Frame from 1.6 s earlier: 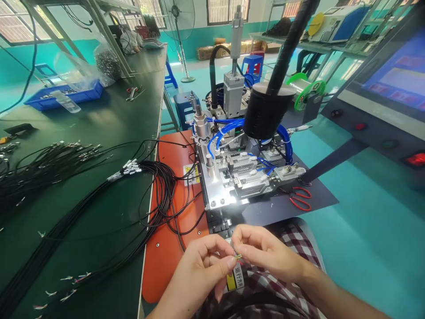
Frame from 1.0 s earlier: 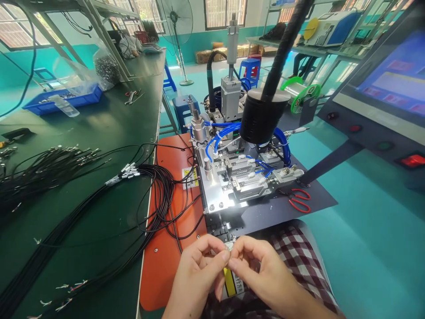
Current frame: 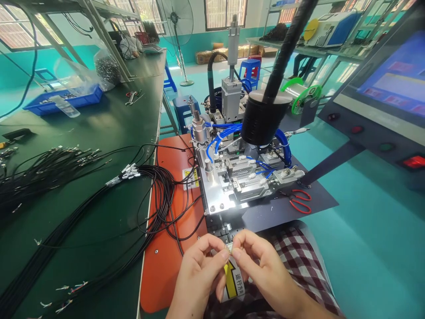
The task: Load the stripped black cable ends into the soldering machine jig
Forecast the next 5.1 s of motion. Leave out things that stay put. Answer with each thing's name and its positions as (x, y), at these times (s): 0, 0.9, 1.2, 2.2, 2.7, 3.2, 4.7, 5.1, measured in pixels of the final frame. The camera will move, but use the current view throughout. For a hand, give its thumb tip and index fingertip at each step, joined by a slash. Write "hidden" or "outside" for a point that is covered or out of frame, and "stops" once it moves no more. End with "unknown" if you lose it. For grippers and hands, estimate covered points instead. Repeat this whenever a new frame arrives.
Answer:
left hand: (230, 245)/(226, 257) (221, 239)/(231, 237) (216, 238)/(228, 230) stops
right hand: (231, 246)/(235, 258) (237, 220)/(243, 231) (234, 218)/(238, 230) (234, 220)/(236, 229) stops

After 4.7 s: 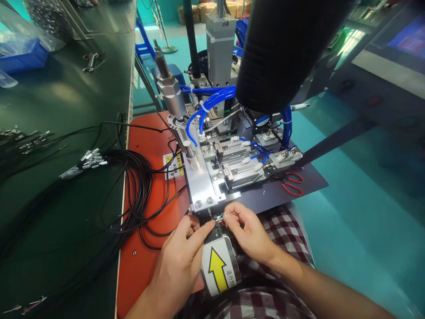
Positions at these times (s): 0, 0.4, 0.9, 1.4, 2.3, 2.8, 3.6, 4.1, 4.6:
black cable with stripped end: (141, 234) (141, 235) (136, 238) (135, 238) (133, 239) (133, 238) (130, 240) (126, 244) (115, 260)
left hand: (202, 235)/(215, 224) (202, 234)/(215, 223) (199, 238)/(214, 222) (202, 237)/(215, 222) (201, 236)/(214, 223) (201, 237)/(214, 223) (200, 236)/(214, 222) (200, 236)/(213, 224) (192, 239)/(209, 226)
right hand: (225, 214)/(227, 223) (224, 215)/(226, 224) (227, 214)/(228, 225) (224, 216)/(223, 221) (226, 219)/(225, 224) (225, 217)/(226, 223) (225, 224)/(226, 231) (223, 214)/(226, 224) (218, 212)/(224, 225)

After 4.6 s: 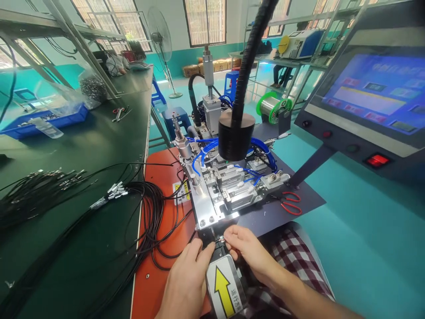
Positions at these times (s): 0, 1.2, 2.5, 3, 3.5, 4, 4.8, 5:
black cable with stripped end: (153, 257) (154, 261) (161, 238) stops
left hand: (201, 259)/(215, 247) (204, 256)/(219, 245) (189, 283)/(192, 254) (187, 276)/(188, 246) (156, 267)/(167, 245) (145, 255)/(151, 241) (151, 241)/(151, 234) (145, 239)/(138, 252)
right hand: (222, 230)/(229, 244) (224, 230)/(228, 244) (250, 237)/(255, 256) (249, 243)/(256, 262) (266, 252)/(273, 269) (263, 260)/(275, 278) outside outside

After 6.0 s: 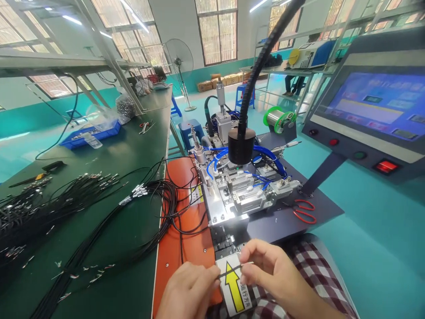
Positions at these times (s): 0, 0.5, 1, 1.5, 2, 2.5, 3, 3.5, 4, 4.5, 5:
black cable with stripped end: (181, 239) (187, 234) (188, 231) (188, 232) (188, 231) (188, 231) (184, 233) stops
left hand: (220, 284)/(229, 274) (241, 264)/(243, 268) (245, 253)/(247, 252) (240, 247)/(237, 255) (244, 253)/(238, 257) (242, 250)/(237, 262) (238, 246)/(234, 256) (236, 244)/(233, 256) (233, 244)/(232, 255) (235, 248)/(232, 257) (236, 247)/(232, 258)
right hand: (235, 269)/(241, 267) (247, 247)/(248, 255) (247, 246)/(251, 260) (242, 250)/(245, 265) (241, 253)/(246, 265) (242, 248)/(244, 258) (236, 251)/(239, 257) (232, 247)/(240, 256) (234, 254)/(237, 263) (237, 254)/(239, 259) (233, 252)/(240, 260)

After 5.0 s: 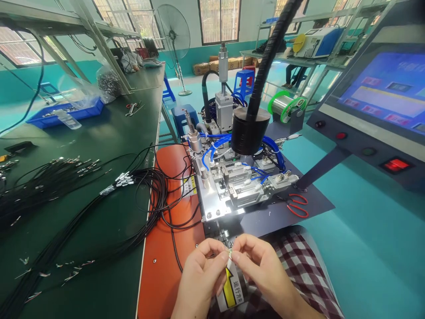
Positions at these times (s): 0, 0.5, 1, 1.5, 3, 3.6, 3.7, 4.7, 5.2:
left hand: (231, 247)/(226, 258) (229, 245)/(226, 256) (230, 246)/(226, 257) (228, 245)/(225, 258) (228, 251)/(230, 259) (216, 245)/(228, 239) (213, 246)/(227, 236) (213, 248)/(228, 233) (211, 247)/(227, 232)
right hand: (227, 253)/(234, 260) (227, 250)/(232, 260) (227, 251)/(232, 259) (231, 248)/(233, 258) (231, 246)/(237, 257) (228, 229)/(235, 238) (228, 228)/(234, 237) (232, 228)/(235, 237) (234, 229)/(235, 237)

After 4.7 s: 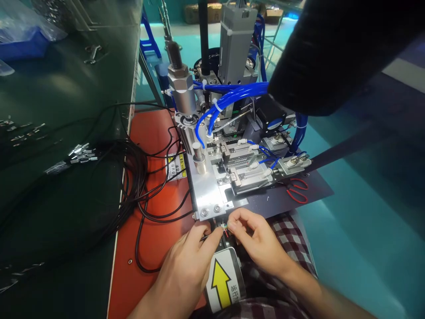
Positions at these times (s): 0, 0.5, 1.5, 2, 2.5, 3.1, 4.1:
left hand: (205, 247)/(224, 228) (202, 246)/(223, 228) (203, 249)/(223, 230) (199, 251)/(223, 229) (200, 251)/(223, 229) (207, 244)/(222, 235) (193, 254)/(211, 233)
right hand: (229, 222)/(233, 233) (231, 224)/(232, 233) (227, 222)/(232, 233) (229, 222)/(229, 229) (224, 222)/(227, 229) (226, 231)/(230, 238) (228, 218)/(231, 231)

